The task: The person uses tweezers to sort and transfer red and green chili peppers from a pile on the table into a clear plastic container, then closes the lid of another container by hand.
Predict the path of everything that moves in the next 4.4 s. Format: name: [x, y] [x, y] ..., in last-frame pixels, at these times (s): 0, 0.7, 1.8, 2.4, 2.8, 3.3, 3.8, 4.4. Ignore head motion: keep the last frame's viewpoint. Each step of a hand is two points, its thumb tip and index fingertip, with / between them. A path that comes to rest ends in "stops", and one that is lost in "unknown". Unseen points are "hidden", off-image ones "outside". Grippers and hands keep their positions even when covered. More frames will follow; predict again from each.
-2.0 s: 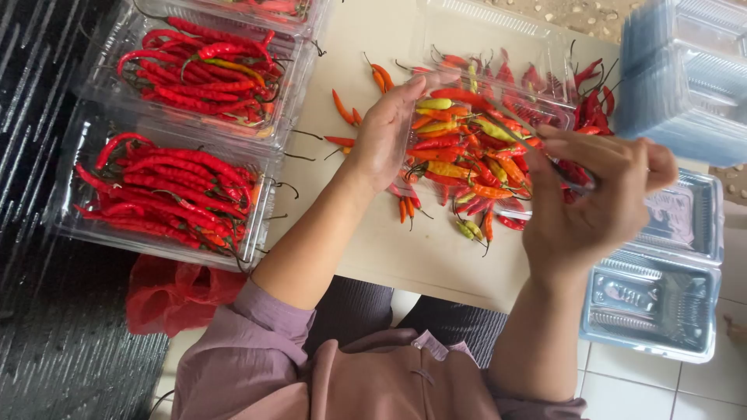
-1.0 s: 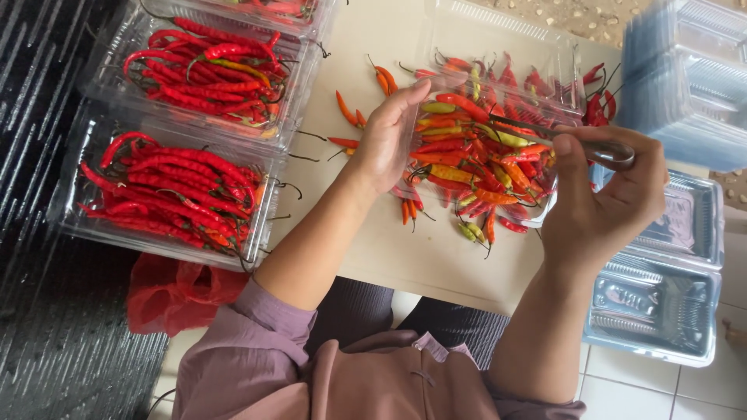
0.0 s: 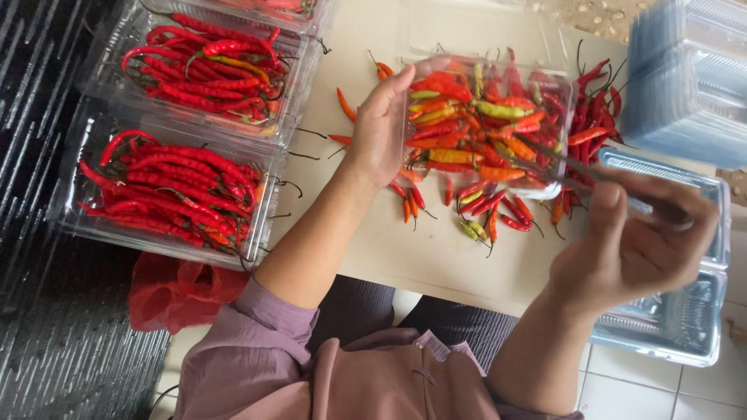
metal tweezers: [601, 181] [488, 202] [530, 224] [475, 214] [575, 208] [556, 178] [468, 220] [456, 212]
clear plastic container of mixed chilies: [487, 124] [478, 110] [483, 117] [482, 115] [490, 124] [493, 132] [482, 121] [482, 120]
plump red-orange chili: [446, 87] [433, 76] [439, 80] [437, 79] [447, 89] [450, 95] [439, 82] [440, 82]
small red chili: [418, 196] [418, 196] [418, 196] [418, 200] [474, 176] hidden hidden hidden
left hand: [410, 71]/[439, 70] [398, 62]/[430, 47] [405, 67]/[438, 52] [403, 66]/[436, 51] [414, 73]/[448, 64] [421, 75]/[459, 67] [407, 68]/[441, 56] [406, 68]/[442, 56]
right hand: [609, 185]/[643, 190] [486, 194]/[500, 200] [537, 221]/[564, 218] [473, 210]/[487, 208] [588, 200]/[612, 206] [566, 177]/[594, 182] [466, 214]/[477, 212] [451, 206]/[463, 208]

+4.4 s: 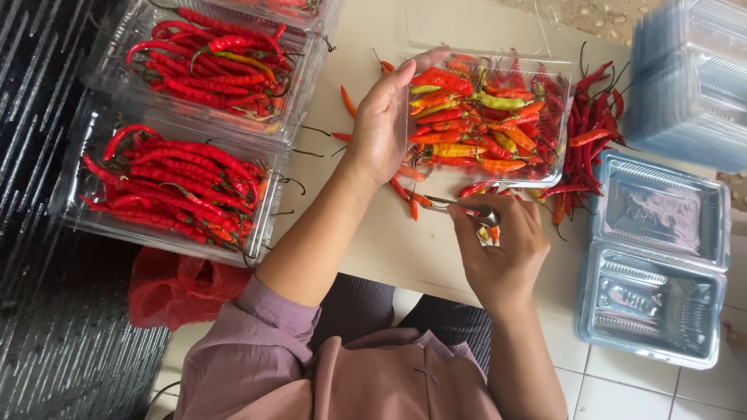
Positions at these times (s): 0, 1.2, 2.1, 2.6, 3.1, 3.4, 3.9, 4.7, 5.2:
metal tweezers: [460, 210] [543, 174] [560, 218] [472, 218] [480, 218] [609, 212] [553, 217] [470, 208] [624, 194]
clear plastic container of mixed chilies: [487, 119] [501, 129] [488, 119] [486, 117] [486, 116] [492, 123] [487, 119] [482, 113] [491, 128]
plump red-orange chili: [445, 81] [460, 96] [445, 79] [443, 79] [443, 78] [447, 83] [444, 80] [436, 76] [450, 89]
slender orange-red chili: [399, 189] [399, 189] [399, 189] [399, 189] [399, 189] [399, 189] [399, 189] [424, 196] [525, 153]
left hand: [411, 66]/[447, 54] [431, 75]/[468, 69] [411, 64]/[447, 52] [409, 63]/[446, 53] [408, 62]/[444, 53] [415, 67]/[449, 57] [409, 65]/[443, 57] [402, 60]/[439, 48] [421, 68]/[458, 62]
right hand: [455, 205]/[467, 206] [542, 167]/[568, 177] [545, 217]/[566, 217] [465, 225]/[477, 218] [477, 228]/[495, 216] [602, 203]/[628, 213] [545, 215]/[572, 218] [463, 208]/[473, 202] [632, 187]/[659, 196]

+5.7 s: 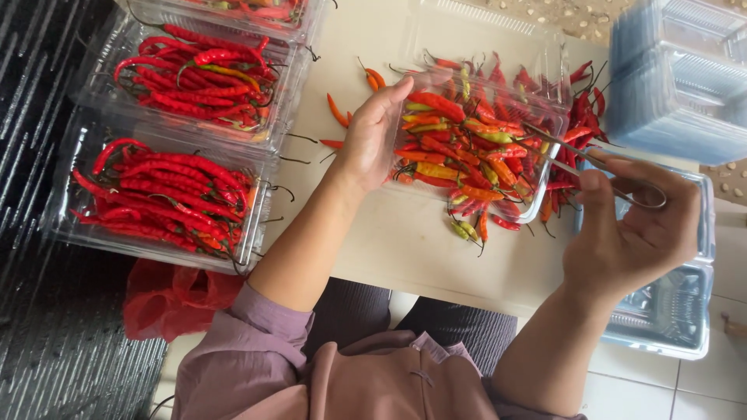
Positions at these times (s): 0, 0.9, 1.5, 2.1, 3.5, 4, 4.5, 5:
metal tweezers: [593, 169] [587, 170] [535, 215] [538, 220] [573, 222] [510, 207] [522, 214] [608, 184]
clear plastic container of mixed chilies: [477, 141] [472, 135] [460, 114] [459, 114] [464, 120] [463, 116] [462, 115] [473, 145]
plump red-orange chili: [438, 104] [431, 98] [413, 81] [411, 81] [418, 85] [415, 83] [414, 83] [437, 107]
thin red chili: [460, 202] [460, 202] [460, 202] [460, 202] [460, 202] [460, 202] [460, 206] [522, 151]
left hand: [411, 83]/[447, 78] [402, 77]/[440, 75] [378, 65]/[414, 54] [378, 66]/[413, 56] [386, 69]/[421, 64] [381, 67]/[418, 60] [381, 67]/[416, 60] [411, 84]/[448, 81]
right hand: [591, 161]/[625, 172] [591, 165]/[620, 173] [531, 212]/[545, 208] [530, 220]/[548, 217] [572, 211]/[599, 212] [504, 210]/[513, 200] [518, 216]/[531, 207] [610, 174]/[638, 185]

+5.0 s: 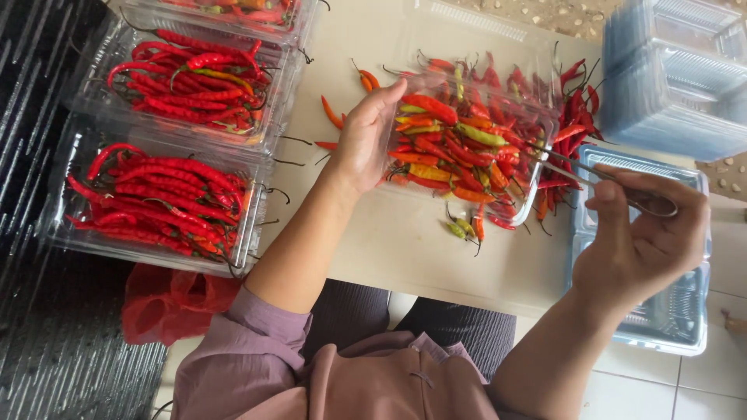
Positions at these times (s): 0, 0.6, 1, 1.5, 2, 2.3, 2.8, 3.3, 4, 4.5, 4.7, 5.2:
metal tweezers: [602, 181] [619, 192] [552, 196] [520, 184] [573, 201] [588, 195] [613, 157] [597, 162] [665, 211] [610, 253] [575, 257] [456, 212]
clear plastic container of mixed chilies: [467, 145] [465, 134] [447, 110] [449, 111] [450, 116] [455, 117] [468, 142] [469, 143] [462, 135] [463, 151] [434, 160] [316, 117]
plump red-orange chili: [431, 107] [425, 99] [400, 81] [398, 78] [405, 84] [408, 84] [429, 104] [430, 105] [418, 99] [417, 113] [369, 125] [213, 74]
long orange-red chili: hidden hidden [495, 175] [494, 172] [470, 187] [480, 187] [510, 131] [505, 128] [492, 115] [497, 125] [468, 130] [343, 70]
left hand: [404, 85]/[441, 81] [396, 79]/[435, 78] [364, 66]/[399, 53] [363, 66]/[397, 51] [371, 69]/[406, 58] [373, 68]/[406, 62] [402, 83]/[438, 80] [404, 86]/[438, 81] [388, 81]/[420, 80] [378, 101]/[415, 78] [309, 121]/[362, 84] [120, 53]/[199, 42]
right hand: [604, 171]/[631, 182] [626, 184]/[653, 193] [548, 184]/[564, 187] [502, 179]/[514, 175] [577, 198]/[604, 197] [604, 188]/[624, 190] [650, 158]/[654, 167] [619, 160]/[635, 169] [719, 233]/[724, 232] [647, 241]/[650, 233] [602, 217]/[596, 217] [439, 162]/[439, 179]

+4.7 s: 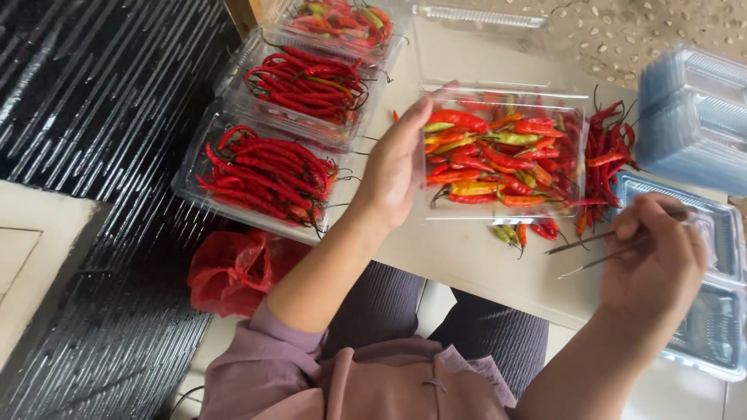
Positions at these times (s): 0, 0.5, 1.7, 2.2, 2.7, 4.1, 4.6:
metal tweezers: [621, 241] [522, 191] [419, 75] [429, 61] [420, 72] [417, 76] [440, 82]
clear plastic container of mixed chilies: [502, 155] [413, 111] [346, 14] stops
plump red-orange chili: [458, 119] [359, 69] outside stops
long orange-red chili: [537, 128] [448, 75] [380, 1] stops
left hand: [426, 104]/[456, 88] [310, 45]/[354, 46] outside outside/[267, 12] [259, 11]/[271, 34] outside/[274, 4] outside
right hand: [646, 208]/[640, 208] [512, 150]/[510, 164] [398, 44]/[400, 60] [416, 25]/[417, 34] [401, 43]/[402, 54] [395, 44]/[401, 56] [425, 36]/[422, 59]

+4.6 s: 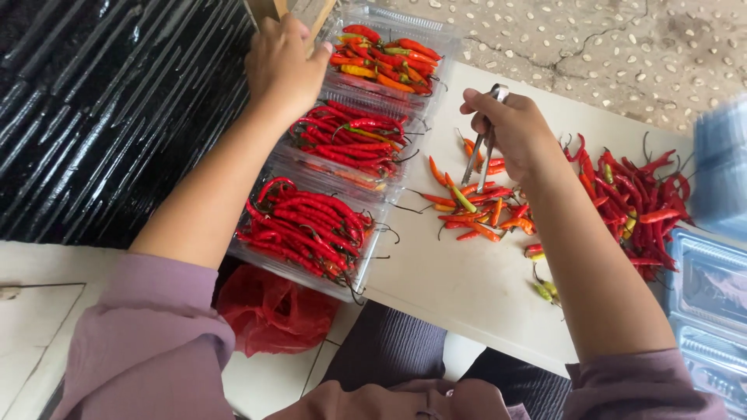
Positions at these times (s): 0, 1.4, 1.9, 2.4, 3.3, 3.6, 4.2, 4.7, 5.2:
metal tweezers: [483, 138] outside outside outside outside outside outside outside outside
left hand: [327, 44]/[306, 38] [724, 361]/[714, 334] [705, 382]/[687, 339] [686, 369]/[668, 333] outside/[703, 403] outside/[711, 406] outside/[708, 400] outside/[709, 397] outside/[703, 400]
right hand: [469, 93]/[465, 114] outside outside outside outside outside outside outside outside

